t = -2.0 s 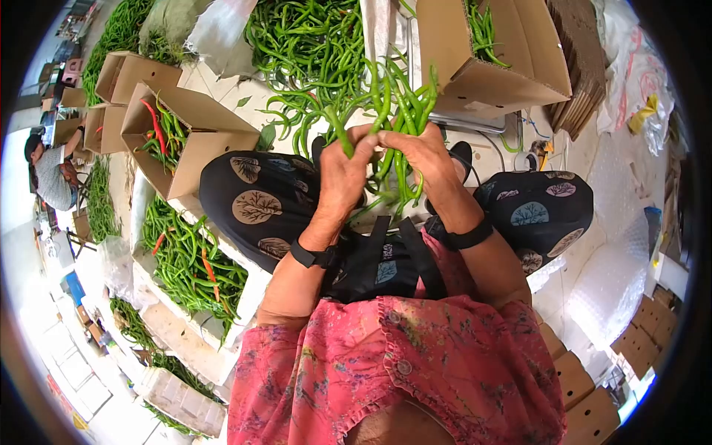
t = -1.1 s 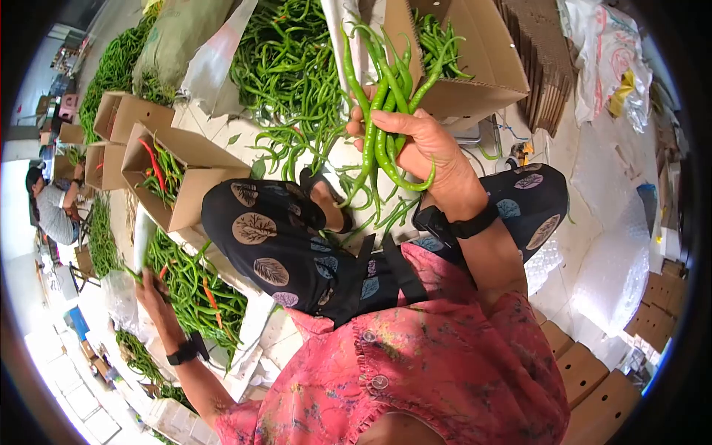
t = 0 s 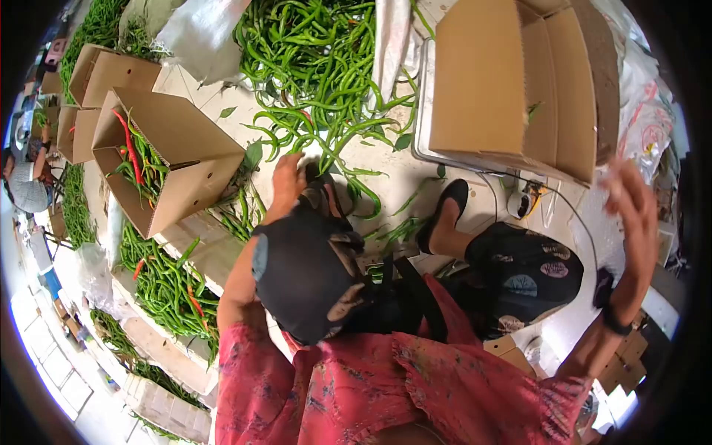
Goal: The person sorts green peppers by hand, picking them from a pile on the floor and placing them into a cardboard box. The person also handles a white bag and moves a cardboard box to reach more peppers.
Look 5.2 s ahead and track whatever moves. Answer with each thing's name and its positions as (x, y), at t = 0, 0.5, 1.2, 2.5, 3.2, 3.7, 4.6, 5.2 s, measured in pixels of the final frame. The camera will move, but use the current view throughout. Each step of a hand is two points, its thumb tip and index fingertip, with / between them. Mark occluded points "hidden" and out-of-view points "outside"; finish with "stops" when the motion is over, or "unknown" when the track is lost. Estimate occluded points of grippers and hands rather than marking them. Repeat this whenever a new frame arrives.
bunch of green peppers: hidden hidden hidden (419, 265) (351, 261) (378, 256) (387, 259) (376, 251)
left hand: (300, 168)/(302, 154) (308, 135)/(309, 127) (342, 96)/(334, 86) (459, 298)/(469, 206) (370, 257)/(364, 205) (400, 257)/(390, 211) (397, 239)/(390, 211) (390, 239)/(388, 215)
right hand: (617, 188)/(612, 169) (451, 245)/(444, 217) (426, 225)/(418, 222) (509, 183)/(499, 140) (488, 249)/(482, 238) (480, 270)/(467, 238) (432, 276)/(429, 273) (451, 268)/(445, 240)

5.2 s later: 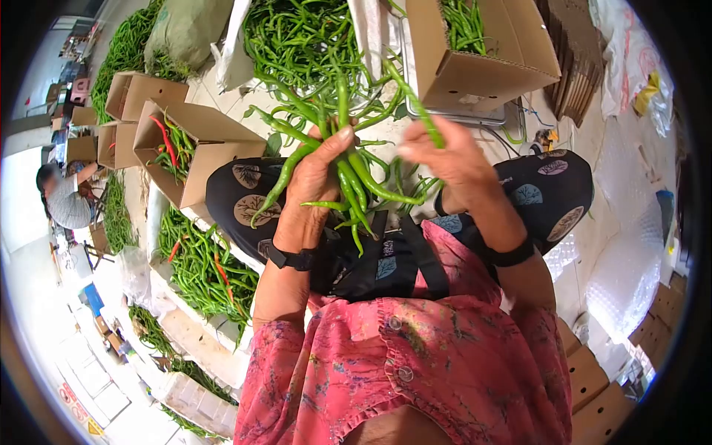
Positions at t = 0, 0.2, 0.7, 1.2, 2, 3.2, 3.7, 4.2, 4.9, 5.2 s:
bunch of green peppers: (339, 150) (353, 151) (360, 150) (378, 144) (378, 141) (425, 135) (411, 141) (394, 150) (307, 145) (288, 152)
left hand: (344, 133)/(347, 122) (366, 133)/(369, 114) (356, 127)/(365, 113) (363, 141)/(373, 127) (369, 131)/(368, 125) (330, 130)/(340, 120) (412, 154)/(404, 134) (403, 153)/(407, 131) (306, 131)/(316, 114) (270, 146)/(288, 123)
right hand: (406, 151)/(405, 138) (371, 156)/(364, 136) (367, 176)/(366, 147) (391, 139)/(379, 136) (380, 165)/(364, 142) (438, 111)/(416, 114) (421, 117)/(383, 113) (409, 130)/(383, 119) (428, 156)/(408, 136) (456, 156)/(450, 149)

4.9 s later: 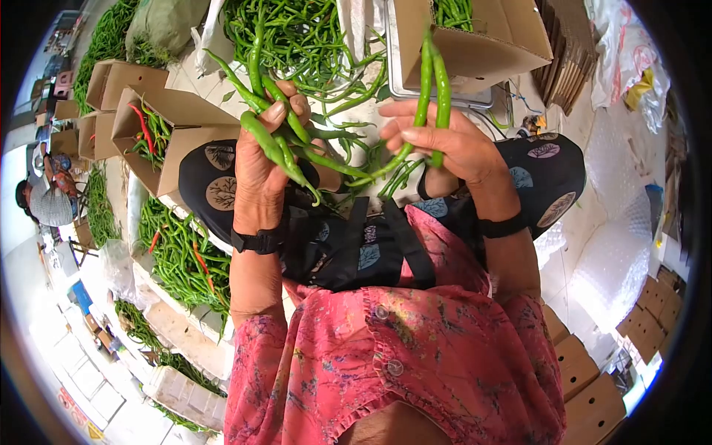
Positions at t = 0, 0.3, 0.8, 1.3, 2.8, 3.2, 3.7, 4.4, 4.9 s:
bunch of green peppers: (278, 122) (256, 129) (274, 130) (375, 94) outside hidden hidden hidden hidden
left hand: (275, 106)/(287, 88) (234, 122)/(255, 97) (246, 127)/(278, 97) (407, 130)/(393, 91) (286, 89)/(294, 83) (339, 110)/(336, 97) (344, 55)/(347, 47) (276, 81)/(274, 90) (255, 84)/(251, 79)
right hand: (408, 132)/(388, 112) (439, 135)/(433, 128) (395, 146)/(373, 135) (401, 92)/(368, 72) (443, 70)/(427, 74) (360, 83)/(356, 89) (360, 103)/(361, 108) (347, 68)/(348, 76) (361, 70)/(368, 65)

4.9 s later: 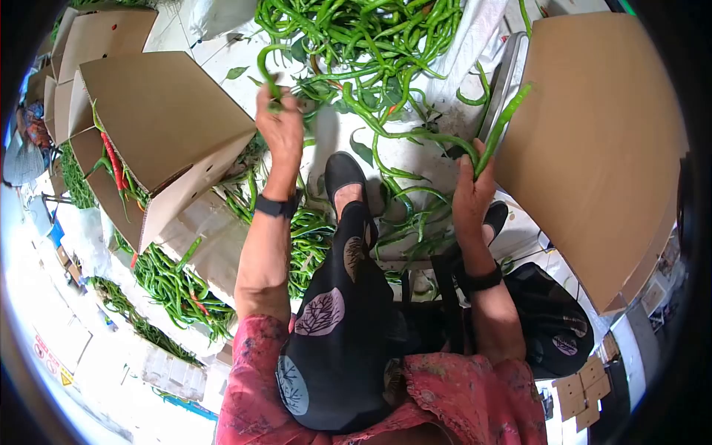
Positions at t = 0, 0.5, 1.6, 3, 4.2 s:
bunch of green peppers: (481, 147) (477, 147) (464, 146) (495, 143) outside
left hand: (288, 96)/(282, 82) (363, 140)/(367, 129) (309, 135)/(303, 129) (385, 166)/(388, 158) outside
right hand: (466, 156)/(475, 145) (466, 164)/(473, 152) (453, 168)/(456, 155) (483, 160)/(486, 146) outside

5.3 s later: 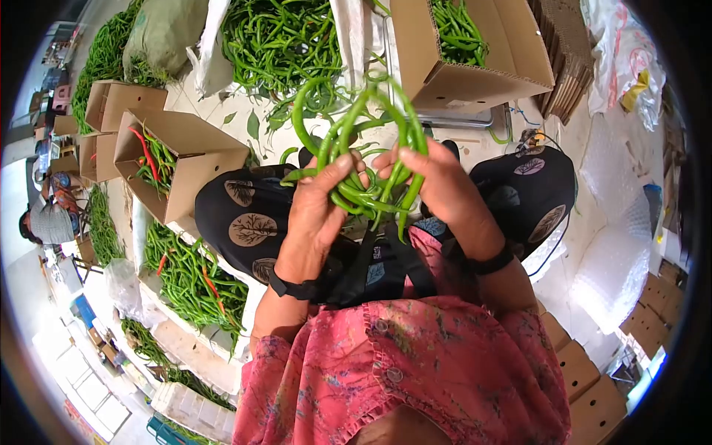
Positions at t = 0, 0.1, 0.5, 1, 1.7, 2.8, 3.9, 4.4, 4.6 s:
bunch of green peppers: (365, 154) (370, 153) (368, 156) (378, 163) (393, 155) (381, 156) (397, 126) (413, 95) (466, 40)
curled green pepper: hidden hidden hidden hidden hidden (317, 152) (271, 182) (323, 182) (387, 109)
left hand: (344, 159)/(348, 142) (331, 158)/(345, 140) (342, 171)/(348, 144) (350, 160)/(366, 141) (322, 152)/(338, 147) (337, 145)/(343, 131) (295, 166)/(312, 150) (389, 183)/(382, 175) (477, 141)/(458, 126)
right hand: (404, 150)/(386, 146) (419, 136)/(400, 135) (403, 143)/(390, 138) (385, 141)/(369, 142) (408, 138)/(387, 136) (367, 172)/(354, 152) (391, 141)/(377, 129) (416, 124)/(414, 115) (507, 60)/(498, 32)

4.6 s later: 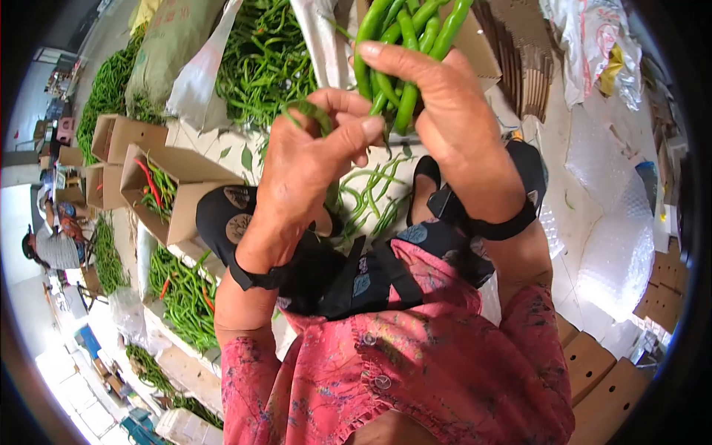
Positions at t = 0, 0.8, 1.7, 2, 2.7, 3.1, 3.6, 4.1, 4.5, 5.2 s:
open cardboard box of green peppers: (436, 47) (436, 47) (436, 47) (436, 47) (392, 95) (401, 101) (394, 91) (386, 76) (376, 61) (382, 63)
curled green pepper: (308, 111) (359, 21) hidden hidden hidden hidden hidden hidden hidden hidden
long curved green pepper: hidden (391, 21) (431, 55) (431, 55) (431, 55) (431, 55) (431, 55) (431, 55) (431, 34) outside
left hand: (379, 121)/(370, 115) (395, 26)/(401, 25) (301, 10)/(305, 14) (267, 117)/(269, 117) (296, 162)/(300, 160) (291, 159)/(293, 154) (298, 70)/(299, 67) (452, 72)/(464, 65) (456, 73)/(456, 73) outside
right hand: (376, 52)/(375, 35) (452, 0)/(431, 6) (484, 104)/(466, 108) (315, 105)/(302, 116) (371, 163)/(366, 167) (385, 169)/(381, 172) (369, 160)/(367, 162) (366, 152)/(364, 151) (357, 133)/(358, 130) (336, 144)/(340, 139)

